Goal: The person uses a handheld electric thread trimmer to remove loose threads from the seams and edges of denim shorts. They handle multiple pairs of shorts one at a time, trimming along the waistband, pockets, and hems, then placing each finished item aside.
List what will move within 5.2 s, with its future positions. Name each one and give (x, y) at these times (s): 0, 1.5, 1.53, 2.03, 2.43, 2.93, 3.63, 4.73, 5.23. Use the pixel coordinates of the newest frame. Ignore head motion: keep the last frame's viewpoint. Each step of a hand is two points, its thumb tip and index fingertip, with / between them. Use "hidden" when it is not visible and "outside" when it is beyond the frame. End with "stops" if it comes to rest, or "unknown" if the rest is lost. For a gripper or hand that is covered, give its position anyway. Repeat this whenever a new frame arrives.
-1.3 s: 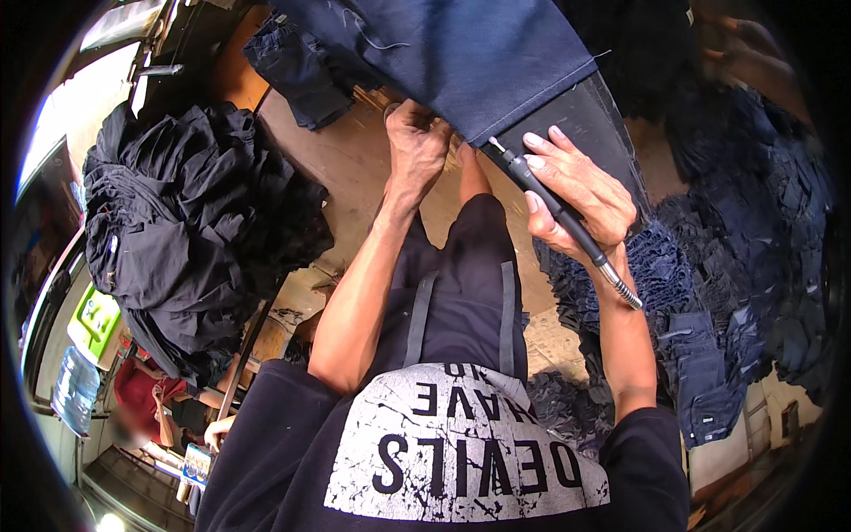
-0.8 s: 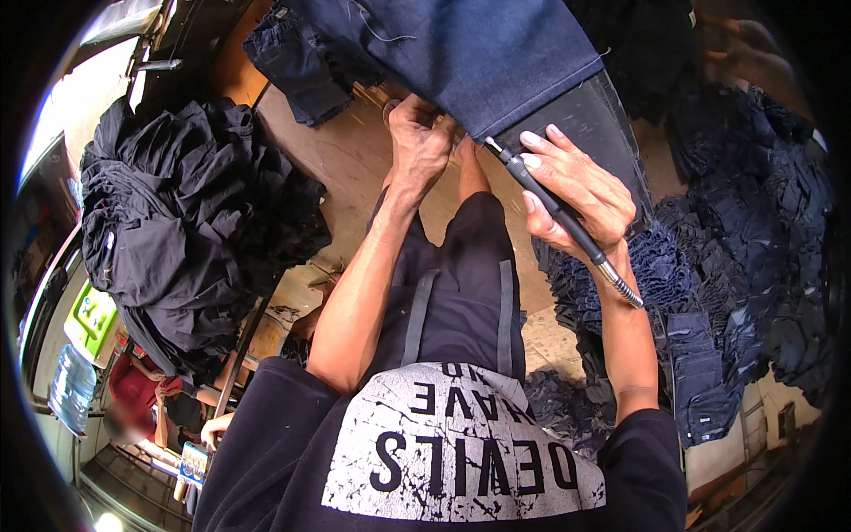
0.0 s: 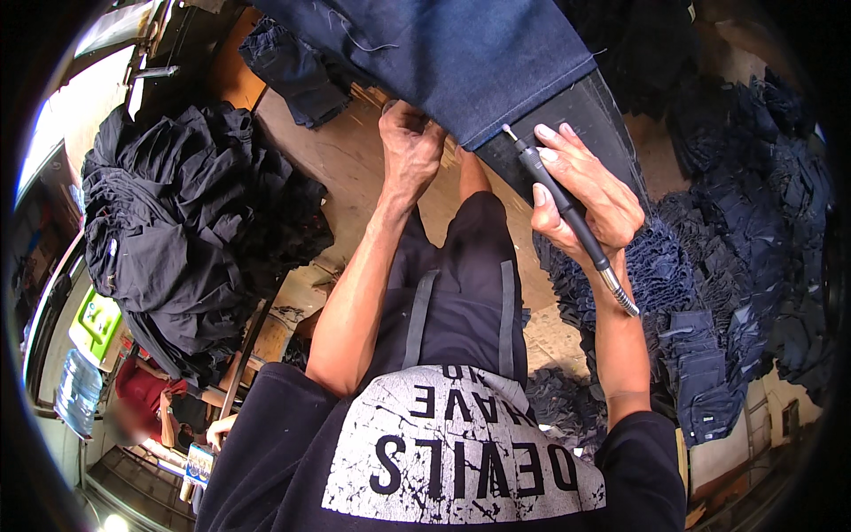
black pen-style electric trimmer: (566, 210) (612, 204) (611, 204) (565, 218) (568, 214) (575, 210) (589, 202) (605, 189) (591, 199)
left hand: (445, 111)/(446, 100) (466, 94)/(459, 76) (467, 93)/(460, 75) (471, 84)/(463, 65) (473, 81)/(463, 62) (472, 83)/(461, 63) (472, 85)/(459, 62) (469, 93)/(453, 68) (473, 86)/(454, 59)
right hand: (541, 178)/(544, 152) (575, 175)/(582, 143) (579, 173)/(586, 141) (539, 190)/(536, 164) (544, 186)/(542, 162) (552, 180)/(554, 153) (566, 170)/(573, 139) (586, 155)/(595, 125) (568, 169)/(574, 138)

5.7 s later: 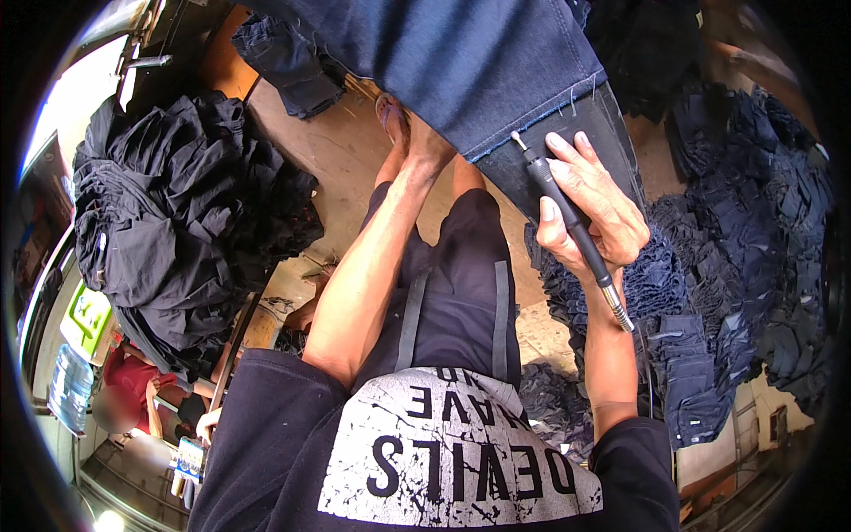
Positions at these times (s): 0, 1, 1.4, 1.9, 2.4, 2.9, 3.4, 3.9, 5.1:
black pen-style electric trimmer: (572, 221) (683, 216) (607, 137) (619, 249) (561, 355) (520, 363) (464, 372) (565, 372) (507, 276)
dark blue denim shorts: (452, 64) (399, 2) (428, 5) (524, 86) (553, 246) (281, 97) (293, 48) stops
dark blue denim shorts with white label: hidden hidden hidden hidden hidden hidden hidden (618, 323) (585, 221)
left hand: (472, 82)/(452, 51) outside outside outside (527, 211)/(525, 185) (290, 159)/(288, 147) (252, 61)/(241, 43) (298, 144)/(299, 128) (566, 61)/(614, 95)
right hand: (550, 190)/(554, 158) (689, 144)/(682, 119) (594, 77)/(615, 65) (647, 228)/(660, 226) (586, 319)/(599, 322) (533, 308)/(550, 306) (468, 320)/(483, 317) (591, 345)/(601, 359) (506, 250)/(548, 253)

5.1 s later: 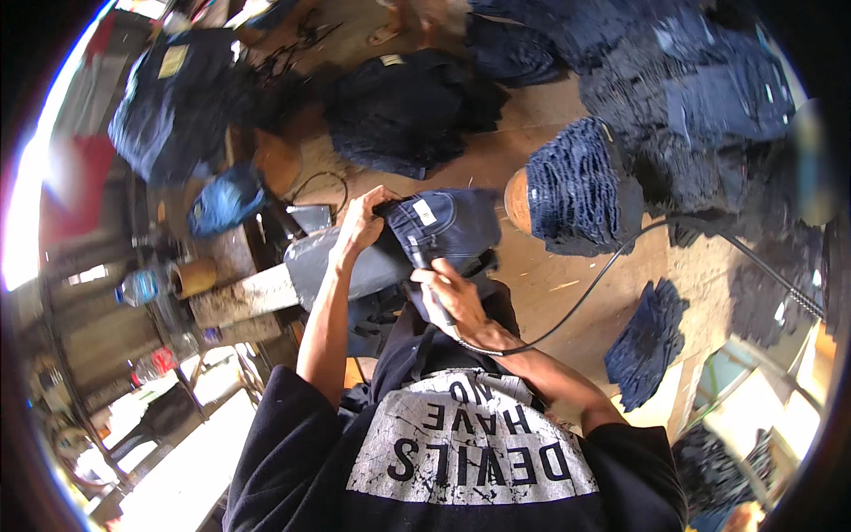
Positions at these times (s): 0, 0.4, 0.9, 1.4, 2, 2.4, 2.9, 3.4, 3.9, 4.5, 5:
black pen-style electric trimmer: (433, 295) (416, 254) (416, 218) (453, 213) (450, 200) (442, 203) (386, 261) stops
dark blue denim shorts with white label: (449, 237) (364, 262) (366, 261) (373, 256) (366, 260) (363, 266) (361, 258) (354, 260) (354, 260) (357, 256) (357, 253)
left hand: (375, 220)/(397, 197) (343, 278)/(309, 259) (366, 259)/(335, 236) (368, 256)/(340, 239) (365, 254)/(337, 241) (361, 263)/(327, 247) (359, 271)/(320, 247) (354, 273)/(315, 250) stops
right hand: (429, 290)/(416, 274) (384, 250)/(380, 232) (382, 224)/(383, 198) (412, 195)/(413, 190) (409, 181)/(405, 177) (406, 190)/(400, 176) (368, 260)/(354, 252) (366, 266)/(351, 260) (369, 266)/(353, 260) stops

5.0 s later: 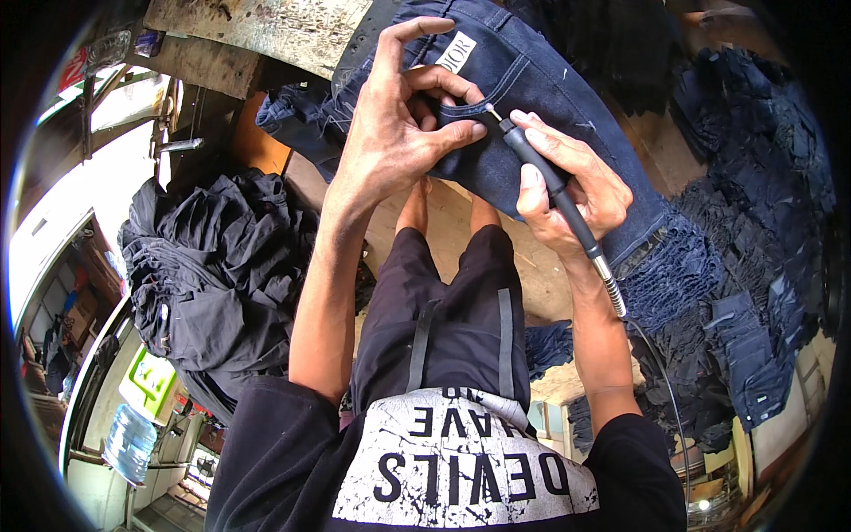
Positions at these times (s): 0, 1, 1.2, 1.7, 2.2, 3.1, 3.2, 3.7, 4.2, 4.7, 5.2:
black pen-style electric trimmer: (558, 197) (565, 190) (567, 190) (570, 185) (575, 181) (580, 173) (581, 176) (603, 216) (660, 218) (621, 247) (606, 261)
dark blue denim shorts with white label: (521, 122) (515, 128) (514, 128) (510, 131) (512, 129) (510, 134) (509, 134) (455, 97) (467, 111) (467, 116) (479, 132)
left hand: (482, 131)/(445, 29) (486, 131)/(438, 30) (483, 130)/(438, 31) (479, 131)/(436, 35) (487, 137)/(453, 27) (474, 141)/(466, 38) (471, 139)/(464, 39) (385, 24)/outside (525, 53)/outside (592, 73)/(589, 62) (599, 73)/(595, 61)
right hand: (532, 162)/(531, 129) (541, 158)/(545, 121) (543, 154)/(548, 121) (544, 150)/(553, 118) (547, 147)/(558, 117) (556, 137)/(567, 108) (556, 141)/(566, 111) (577, 171)/(585, 139) (661, 180)/(661, 142) (597, 218)/(599, 197) (577, 235)/(571, 220)

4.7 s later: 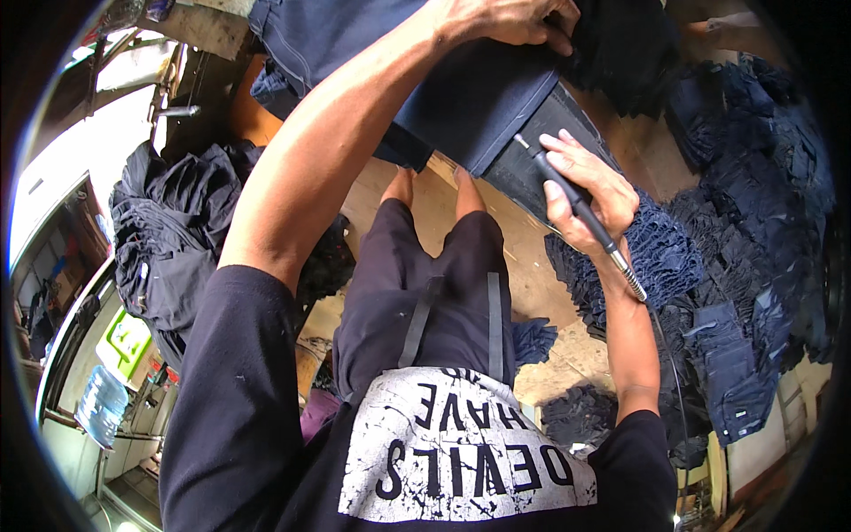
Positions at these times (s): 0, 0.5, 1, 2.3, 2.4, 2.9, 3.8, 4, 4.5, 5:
black pen-style electric trimmer: (580, 209) (562, 223) (564, 216) (573, 216) (570, 219) (590, 207) (550, 248) (549, 246) (552, 237) (557, 232)
dark blue denim shorts with white label: (432, 80) (442, 96) (443, 95) (446, 103) (446, 104) (449, 95) (455, 112) (455, 114) (454, 110) (451, 103)
left hand: (559, 44)/(556, 33) (566, 44)/(562, 32) (564, 43)/(562, 33) (563, 46)/(566, 38) (565, 46)/(565, 36) (571, 45)/(573, 27) (469, 177)/(467, 169) (471, 176)/(469, 169) (471, 168)/(469, 162) (471, 169)/(467, 163)
right hand: (555, 179)/(555, 155) (533, 196)/(525, 178) (534, 189)/(532, 172) (546, 186)/(546, 163) (543, 191)/(541, 169) (566, 179)/(564, 152) (528, 218)/(522, 200) (525, 218)/(519, 200) (528, 208)/(524, 190) (537, 202)/(536, 182)

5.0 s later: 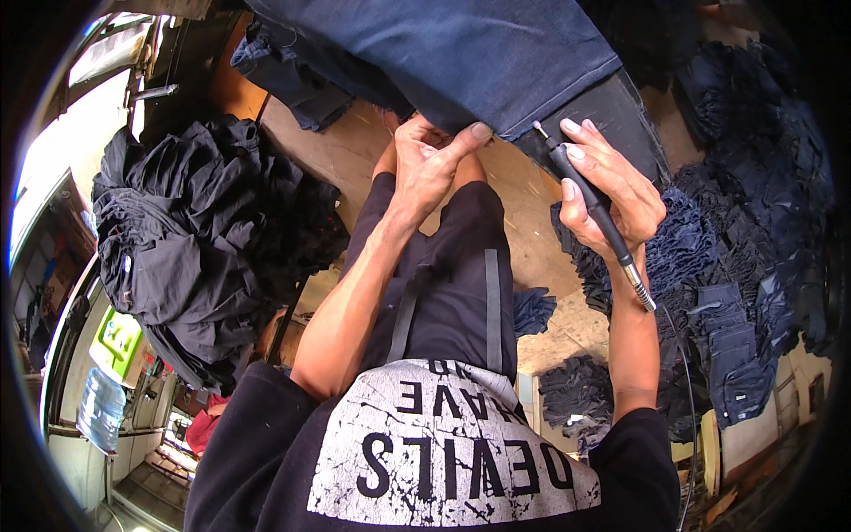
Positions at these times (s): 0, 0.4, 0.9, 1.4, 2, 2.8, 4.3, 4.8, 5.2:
black pen-style electric trimmer: (594, 207) (604, 202) (612, 195) (622, 188) (600, 204) (578, 220) (755, 237) (571, 117) (545, 17)
dark blue denim shorts with white label: (460, 56) (454, 51) (452, 49) (451, 51) (458, 55) (456, 50) (674, 174) (453, 1) outside
left hand: (487, 130)/(481, 124) (485, 130)/(480, 125) (487, 130)/(480, 125) (485, 130)/(482, 126) (489, 129)/(483, 123) (487, 133)/(481, 122) (604, 54)/(611, 46) outside (412, 14)/outside
right hand: (570, 171)/(573, 148) (586, 166)/(585, 137) (591, 157)/(598, 128) (602, 147)/(610, 122) (578, 169)/(579, 142) (550, 189)/(545, 165) (768, 189)/(777, 195) (505, 82)/(524, 53) outside

